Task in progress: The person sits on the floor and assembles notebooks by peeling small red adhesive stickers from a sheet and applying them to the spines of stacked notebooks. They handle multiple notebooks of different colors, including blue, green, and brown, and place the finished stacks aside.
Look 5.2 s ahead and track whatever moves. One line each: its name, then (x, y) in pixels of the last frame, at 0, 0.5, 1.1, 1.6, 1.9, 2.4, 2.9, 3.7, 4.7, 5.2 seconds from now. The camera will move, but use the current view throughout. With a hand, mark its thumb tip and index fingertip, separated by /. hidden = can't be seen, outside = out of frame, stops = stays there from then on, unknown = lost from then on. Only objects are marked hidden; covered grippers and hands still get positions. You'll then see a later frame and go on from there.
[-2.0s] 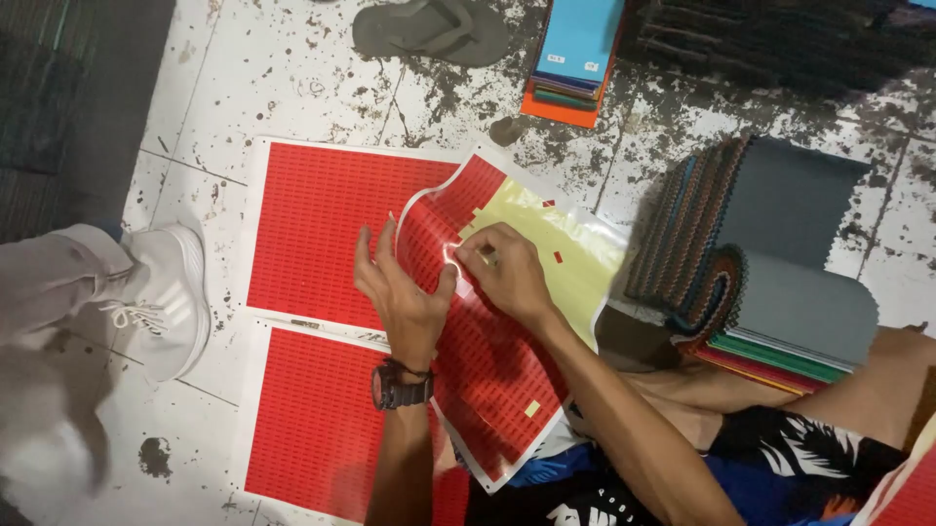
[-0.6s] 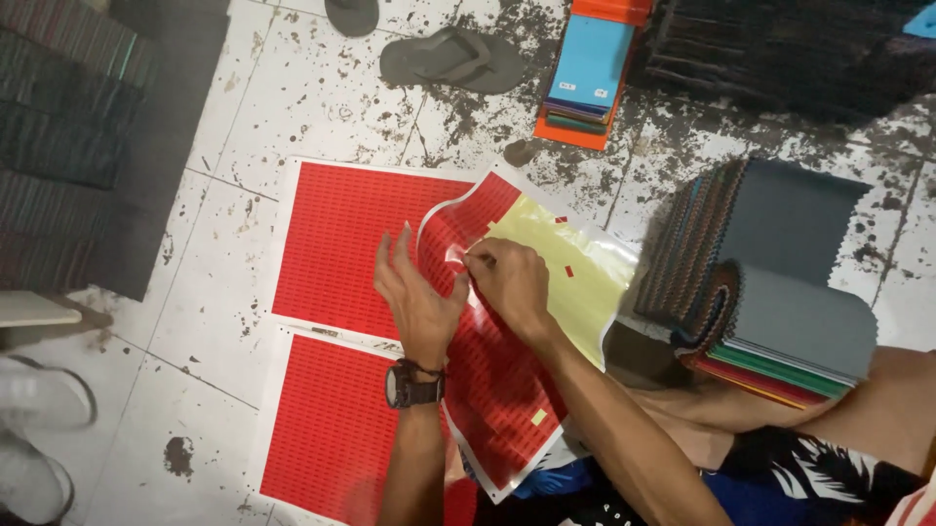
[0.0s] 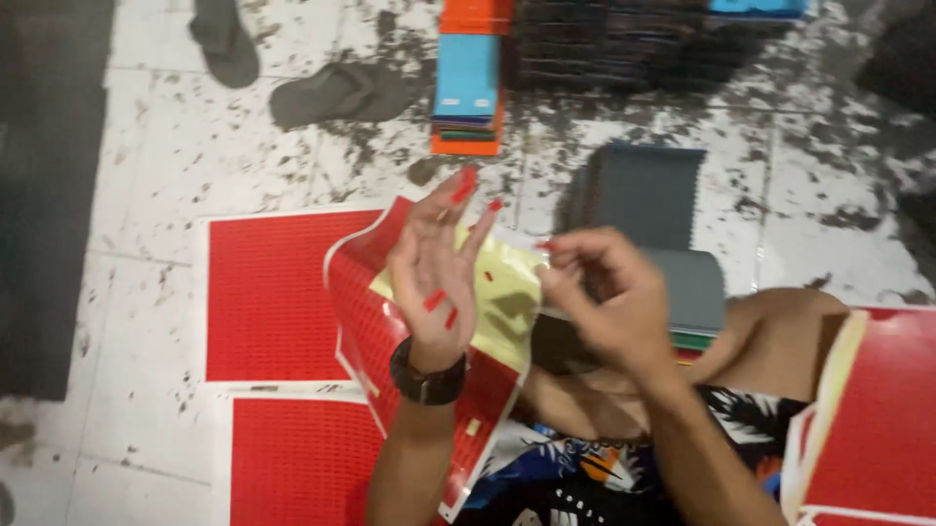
fabric swatch book: (658, 256) (658, 256) (658, 256) (658, 256) (653, 259) (643, 266) (642, 263) (652, 261) stops
small red sticker: (544, 245) (654, 248) (653, 245) (650, 195) (649, 170) (618, 163) (624, 163) hidden hidden hidden
small red sticker: (462, 191) (685, 135) (642, 123) (660, 166) hidden hidden hidden (616, 173) (615, 161) hidden
small red sticker: (468, 175) (703, 107) (661, 101) (667, 114) hidden hidden hidden hidden hidden (617, 177)
small red sticker: (496, 205) (694, 151) (657, 144) hidden hidden hidden hidden hidden hidden hidden
small red sticker: (434, 301) (611, 244) (581, 215) (604, 219) hidden hidden hidden hidden hidden hidden
small red sticker: (450, 317) (624, 268) (597, 241) hidden hidden hidden hidden hidden hidden hidden
left hand: (406, 231)/(449, 194) (608, 157)/(667, 130) (559, 136)/(624, 123) (595, 137)/(653, 166) (610, 157)/(612, 142) (586, 187)/(604, 167) (589, 191)/(612, 166) (588, 186)/(614, 132) (560, 177)/(576, 124) (584, 183)/(602, 123)
right hand: (541, 273)/(555, 244) (663, 250)/(669, 242) (664, 244)/(660, 238) (666, 182)/(669, 164) (660, 185)/(655, 184) (631, 177)/(625, 178) (646, 169)/(641, 157) (630, 184)/(622, 184) (646, 160)/(646, 164) (634, 189)/(626, 180)

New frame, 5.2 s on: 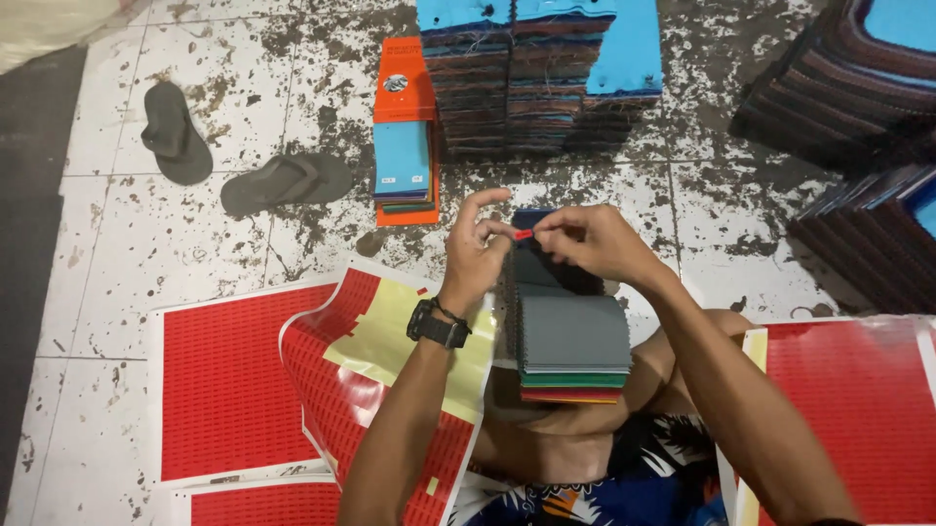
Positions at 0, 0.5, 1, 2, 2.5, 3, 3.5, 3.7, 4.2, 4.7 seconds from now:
small red sticker: hidden hidden hidden hidden hidden hidden (520, 255) (531, 249) (531, 225) (531, 222)
left hand: (501, 241)/(506, 190) (492, 240)/(514, 221) (492, 234)/(520, 214) (485, 241)/(508, 227) (502, 237)/(524, 227) (491, 222)/(498, 195) (526, 199)/(549, 189) (512, 197)/(515, 188) (504, 244)/(519, 231) (501, 240)/(521, 223)
right hand: (543, 242)/(537, 234) (550, 232)/(542, 232) (557, 226)/(557, 216) (543, 225)/(539, 224) (559, 226)/(556, 212) (560, 221)/(577, 234) (528, 260)/(521, 251) (539, 254)/(535, 251) (540, 228)/(540, 236) (563, 222)/(561, 214)

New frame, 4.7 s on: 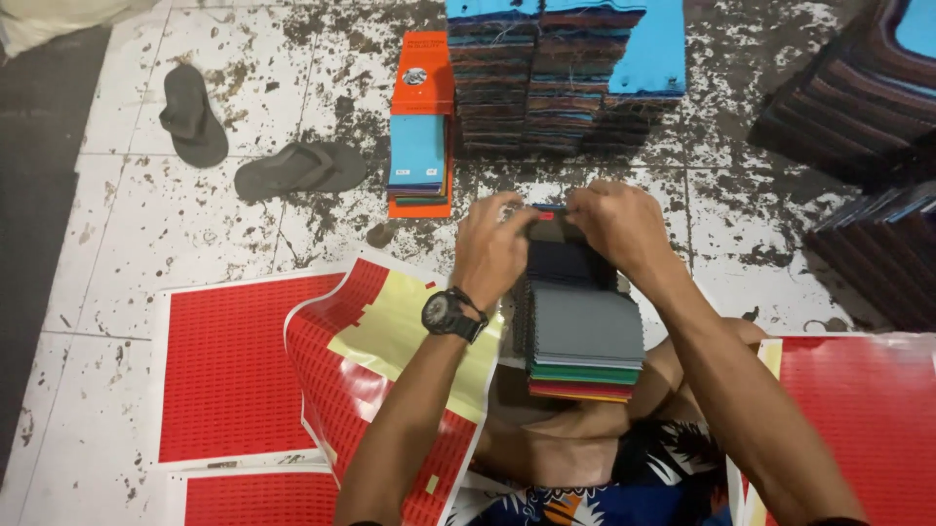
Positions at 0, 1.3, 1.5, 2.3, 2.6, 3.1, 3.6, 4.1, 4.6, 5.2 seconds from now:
small red sticker: hidden hidden hidden hidden (539, 252) (544, 244) (549, 236) (554, 229) (556, 219) (547, 218)
left hand: (514, 233)/(535, 217) (508, 228)/(522, 219) (516, 240)/(539, 219) (511, 180)/(527, 157) (548, 158)/(595, 147) (536, 155)/(576, 154) (523, 157)/(564, 151) (552, 229)/(551, 216) (521, 217)/(516, 219) (523, 238)/(535, 227)
right hand: (577, 219)/(576, 211) (557, 224)/(553, 225) (553, 222)/(552, 223) (567, 284)/(561, 265) (554, 255)/(548, 243) (548, 255)/(544, 246) (547, 257)/(543, 243) (561, 232)/(553, 230) (562, 218)/(559, 220) (554, 224)/(555, 225)

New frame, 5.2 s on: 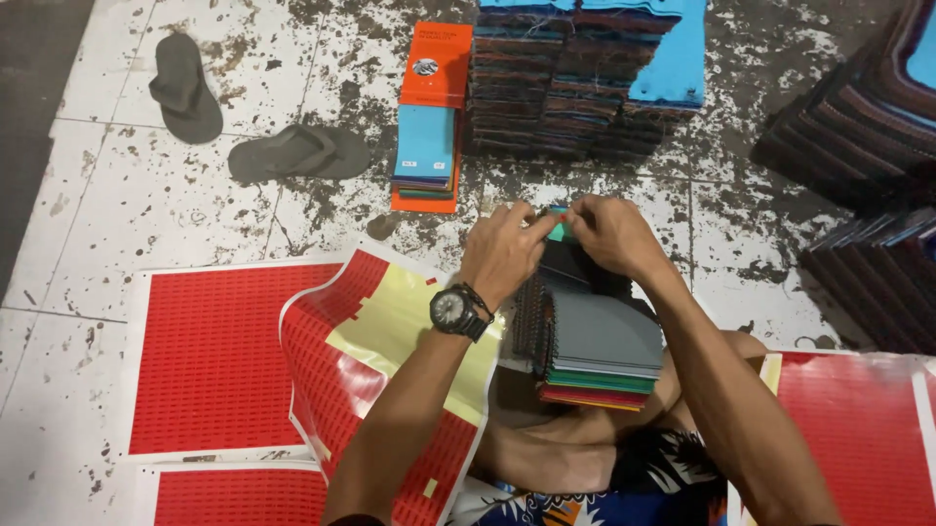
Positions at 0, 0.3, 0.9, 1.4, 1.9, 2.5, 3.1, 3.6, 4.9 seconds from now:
fabric swatch book: (594, 307) (594, 306) (606, 314) (603, 307) (602, 313) (600, 309) (601, 316) (599, 323) (618, 282)
left hand: (536, 235)/(549, 225) (535, 239)/(557, 219) (535, 227)/(560, 206) (539, 250)/(563, 204) (541, 263)/(563, 236) (553, 247)/(560, 232) (552, 232)/(569, 239) (601, 296)/(617, 286) (589, 218)/(618, 221)
right hand: (568, 222)/(568, 224) (577, 230)/(589, 221) (585, 260)/(594, 258) (585, 234)/(581, 209) (610, 236)/(595, 226) (609, 212)/(603, 190) (613, 244)/(616, 237) (607, 395)/(612, 364) (688, 332)/(662, 334)

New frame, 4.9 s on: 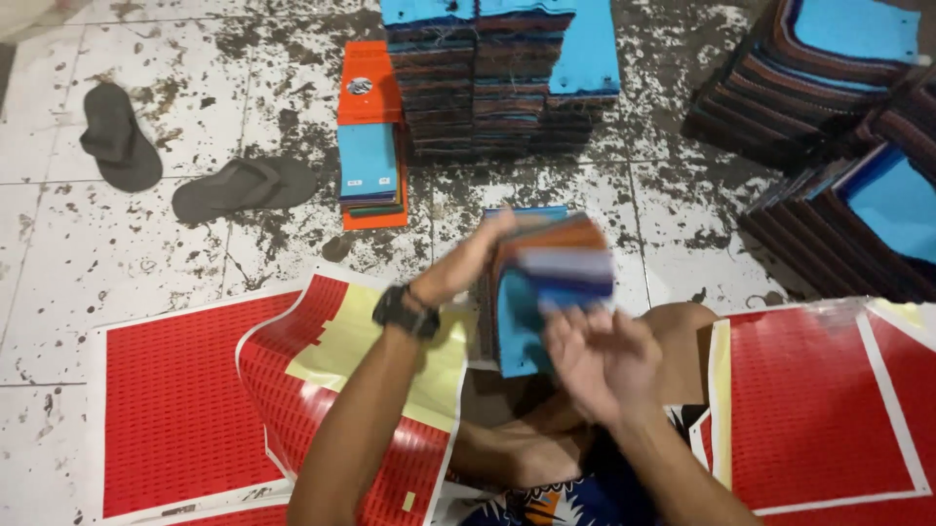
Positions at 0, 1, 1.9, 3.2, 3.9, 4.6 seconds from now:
red sticker sheet with large yellow peeled area: (344, 397) (344, 397) (344, 397) (344, 397) (363, 407) (358, 377)
fabric swatch book: (550, 270) (550, 285) (603, 13) (572, 81) stops
left hand: (512, 214)/(547, 212) (547, 273)/(497, 204) (594, 71)/(549, 101) (387, 242)/(380, 230) (367, 447)/(318, 406) (556, 422)/(557, 410)
right hand: (622, 308)/(598, 314) (582, 215)/(575, 231) outside (608, 102)/(615, 120) (399, 476)/(377, 414) (624, 391)/(605, 383)

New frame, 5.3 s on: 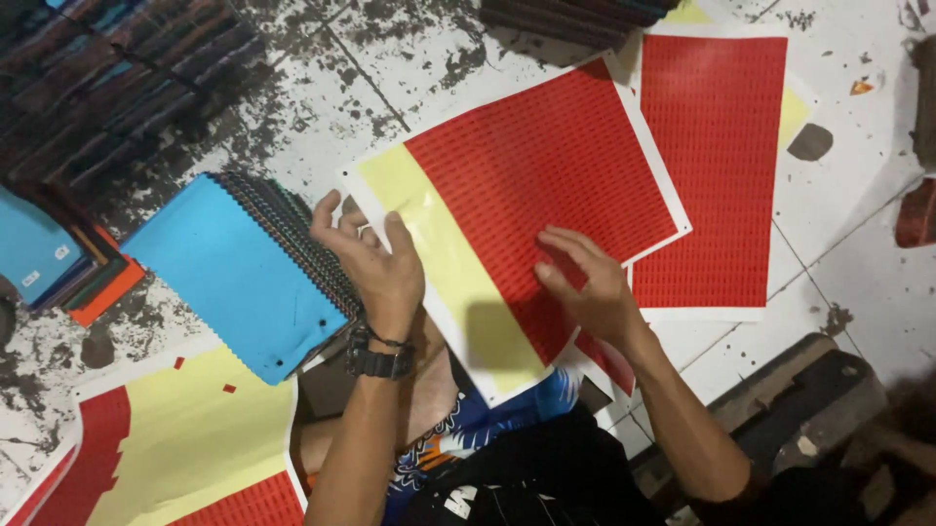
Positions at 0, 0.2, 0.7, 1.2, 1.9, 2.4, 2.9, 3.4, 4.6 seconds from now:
red sticker sheet with narrow yellow strip: (512, 212) (521, 208) (539, 177) (543, 179) (546, 177) (546, 179) (548, 180) (547, 181) (562, 173)
small red sticker: hidden hidden hidden hidden (541, 302) (551, 287) (561, 282) (525, 258) (515, 243)
left hand: (388, 220)/(325, 193) (425, 231)/(404, 192) (522, 298)/(535, 256) (524, 307)/(545, 267) (525, 311)/(544, 284) (549, 294)/(540, 287) (539, 297)/(515, 241) (506, 322)/(531, 257) (513, 306)/(510, 250)
right hand: (540, 271)/(540, 238) (520, 262)/(523, 219) (550, 291)/(556, 275) (536, 308)/(550, 289) (537, 311)/(545, 308) (557, 305)/(557, 276) (569, 286)/(562, 275) (520, 314)/(540, 291) (524, 299)/(548, 282)

